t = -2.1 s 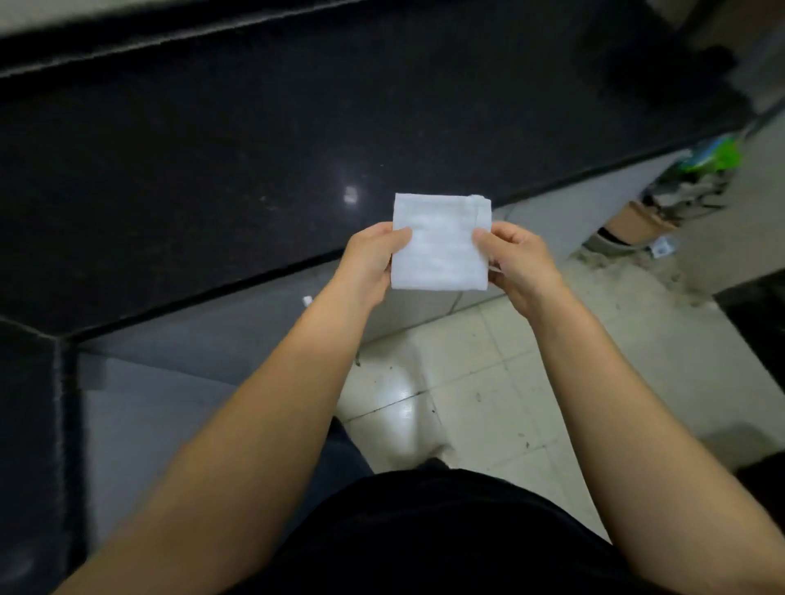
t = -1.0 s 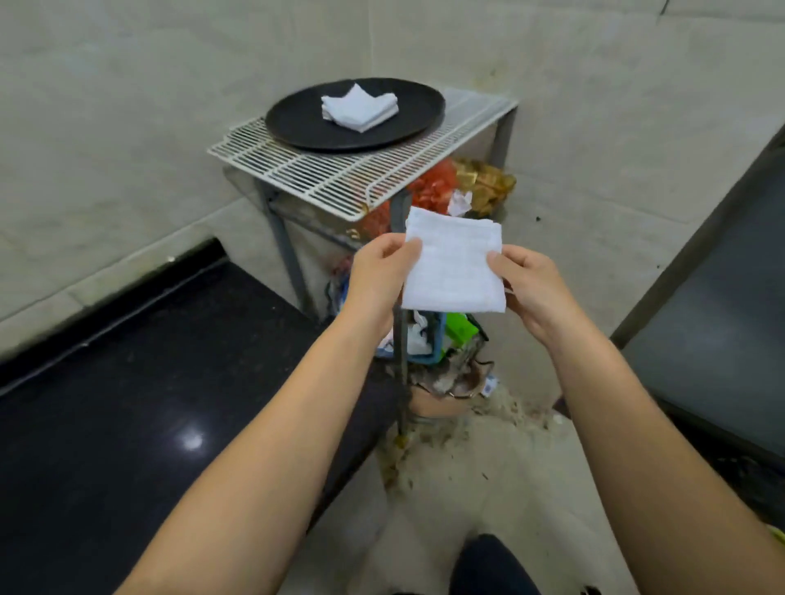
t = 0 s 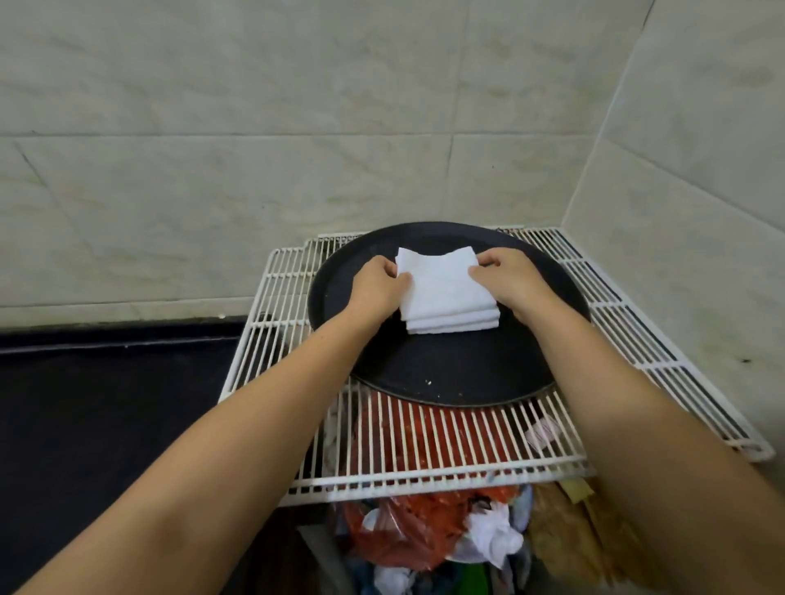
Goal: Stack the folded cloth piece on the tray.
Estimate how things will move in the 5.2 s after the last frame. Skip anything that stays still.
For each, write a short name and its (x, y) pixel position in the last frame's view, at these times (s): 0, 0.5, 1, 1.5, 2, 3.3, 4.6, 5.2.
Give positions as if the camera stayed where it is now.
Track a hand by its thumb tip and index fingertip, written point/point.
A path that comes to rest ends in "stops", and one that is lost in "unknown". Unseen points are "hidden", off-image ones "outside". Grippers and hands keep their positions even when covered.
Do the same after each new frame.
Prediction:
left hand: (403, 274)/(398, 278) (383, 253)/(375, 264) outside outside outside outside outside outside
right hand: (474, 267)/(467, 269) (482, 237)/(483, 233) outside outside outside outside outside outside

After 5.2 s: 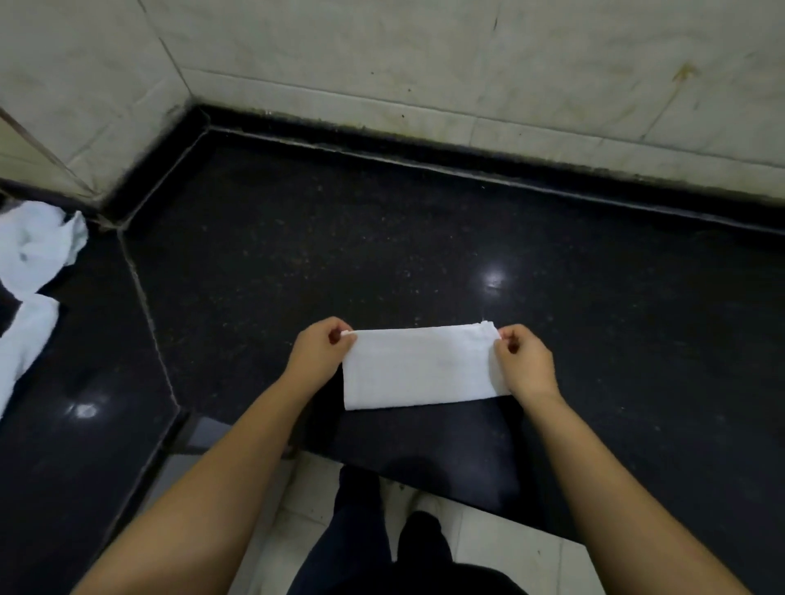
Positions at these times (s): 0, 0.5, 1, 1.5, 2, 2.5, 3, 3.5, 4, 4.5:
white cloth: (424, 366) (430, 376) (449, 309) (462, 360) (461, 361) (461, 359) (487, 358) (554, 536) outside outside
left hand: (352, 333)/(353, 337) (480, 340)/(517, 336) (451, 246)/(453, 248) (420, 400)/(425, 395) (435, 329)/(436, 333) (434, 339)/(411, 333) (459, 346)/(449, 333) (515, 474)/(523, 485) outside outside
right hand: (503, 341)/(495, 341) (504, 384)/(514, 384) (500, 267)/(501, 264) (492, 410)/(493, 411) (495, 336)/(496, 338) (493, 343)/(509, 348) (515, 352)/(510, 344) (601, 546)/(583, 515) outside unknown

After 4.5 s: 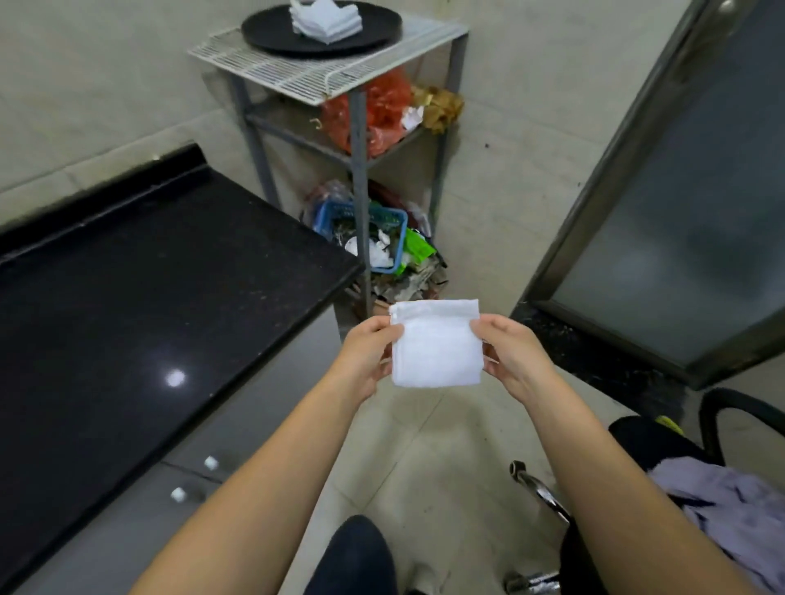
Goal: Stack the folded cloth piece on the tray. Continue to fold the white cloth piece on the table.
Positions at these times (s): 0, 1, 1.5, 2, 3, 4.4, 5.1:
white cloth: (437, 343) outside (330, 6) outside hidden hidden hidden
left hand: (401, 330)/(405, 327) outside (300, 18)/(303, 17) (257, 9)/(265, 19) outside unknown
right hand: (470, 324)/(465, 322) outside (329, 6)/(331, 8) outside outside unknown

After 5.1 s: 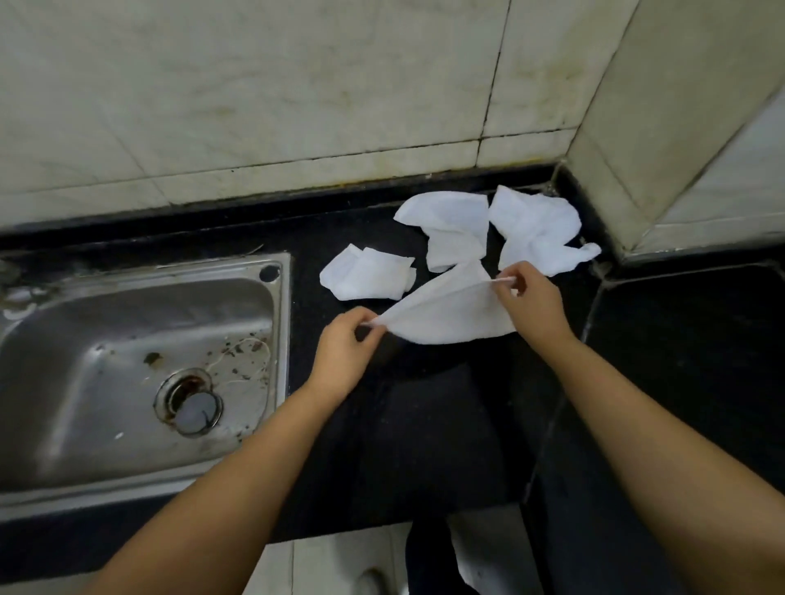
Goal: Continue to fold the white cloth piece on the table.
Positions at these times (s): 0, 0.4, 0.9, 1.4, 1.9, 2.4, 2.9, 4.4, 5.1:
white cloth: (448, 309) (412, 447) (416, 499) (446, 417) (466, 435) (493, 336) (450, 515) (468, 432) hidden
left hand: (382, 325)/(382, 326) (361, 401)/(360, 407) (354, 427)/(354, 437) (395, 361)/(399, 344) (487, 394)/(503, 391) (449, 261)/(451, 263) (415, 487)/(418, 485) (444, 383)/(442, 358) outside
right hand: (497, 281)/(498, 281) (526, 410)/(528, 413) (517, 447)/(513, 450) (508, 379)/(513, 371) (511, 436)/(515, 436) (538, 278)/(541, 282) (476, 522)/(476, 524) (501, 406)/(497, 395) outside

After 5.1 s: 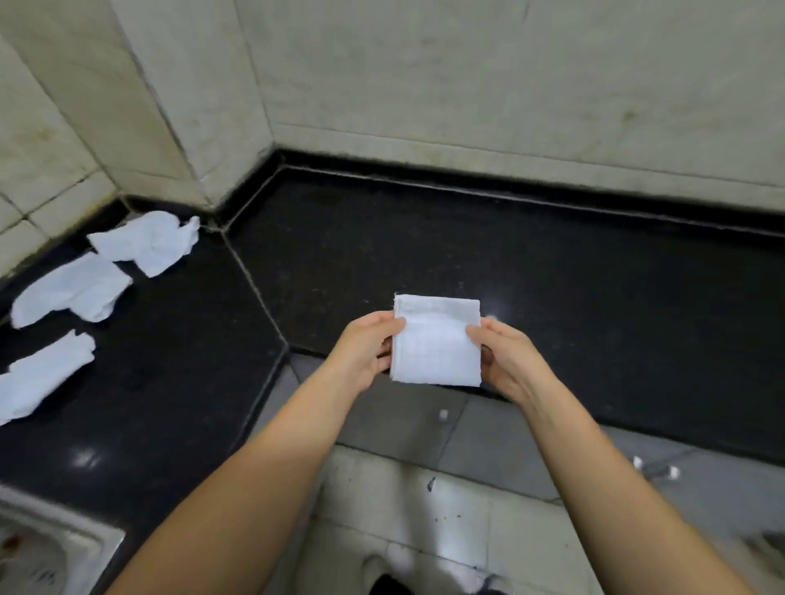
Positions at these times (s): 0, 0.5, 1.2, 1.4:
white cloth: (437, 340) outside outside outside
left hand: (404, 324)/(410, 319) outside outside outside
right hand: (466, 332)/(457, 327) outside outside outside

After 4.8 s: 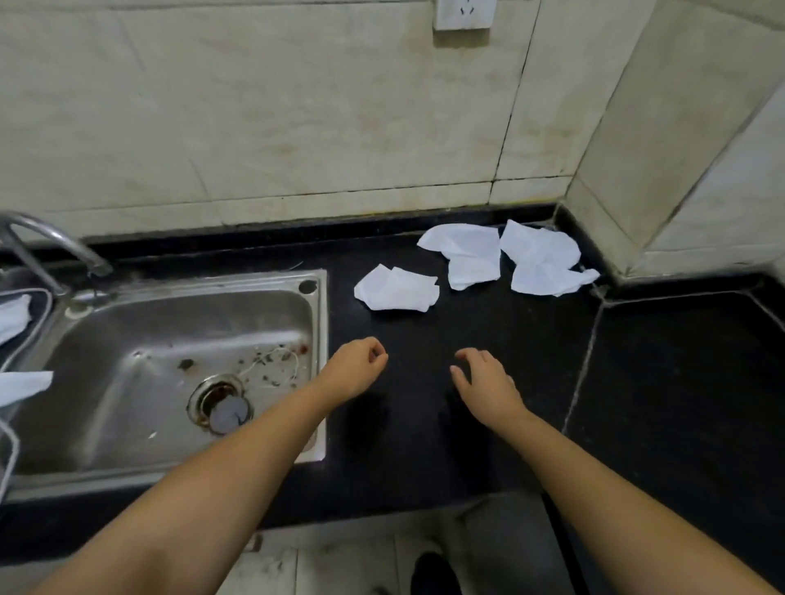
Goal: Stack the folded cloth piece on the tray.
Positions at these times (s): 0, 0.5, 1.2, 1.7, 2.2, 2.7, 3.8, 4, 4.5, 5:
white cloth: (396, 290) (401, 294) (449, 282) (467, 301) (441, 414) (436, 400) (470, 314) (478, 300) (452, 395) (447, 385)
left hand: (385, 354)/(383, 357) (398, 275)/(401, 259) (428, 268)/(423, 266) (394, 259)/(392, 265) (376, 429)/(371, 436) (371, 367)/(370, 375) (453, 267)/(449, 268) (446, 298)/(444, 295) (429, 416)/(427, 414) (426, 354)/(423, 351)
right hand: (452, 364)/(457, 352) (423, 277)/(429, 269) (486, 246)/(479, 253) (560, 243)/(545, 254) (520, 430)/(512, 436) (494, 367)/(491, 371) (514, 277)/(511, 272) (511, 299)/(507, 294) (485, 416)/(478, 407) (481, 359)/(478, 358)

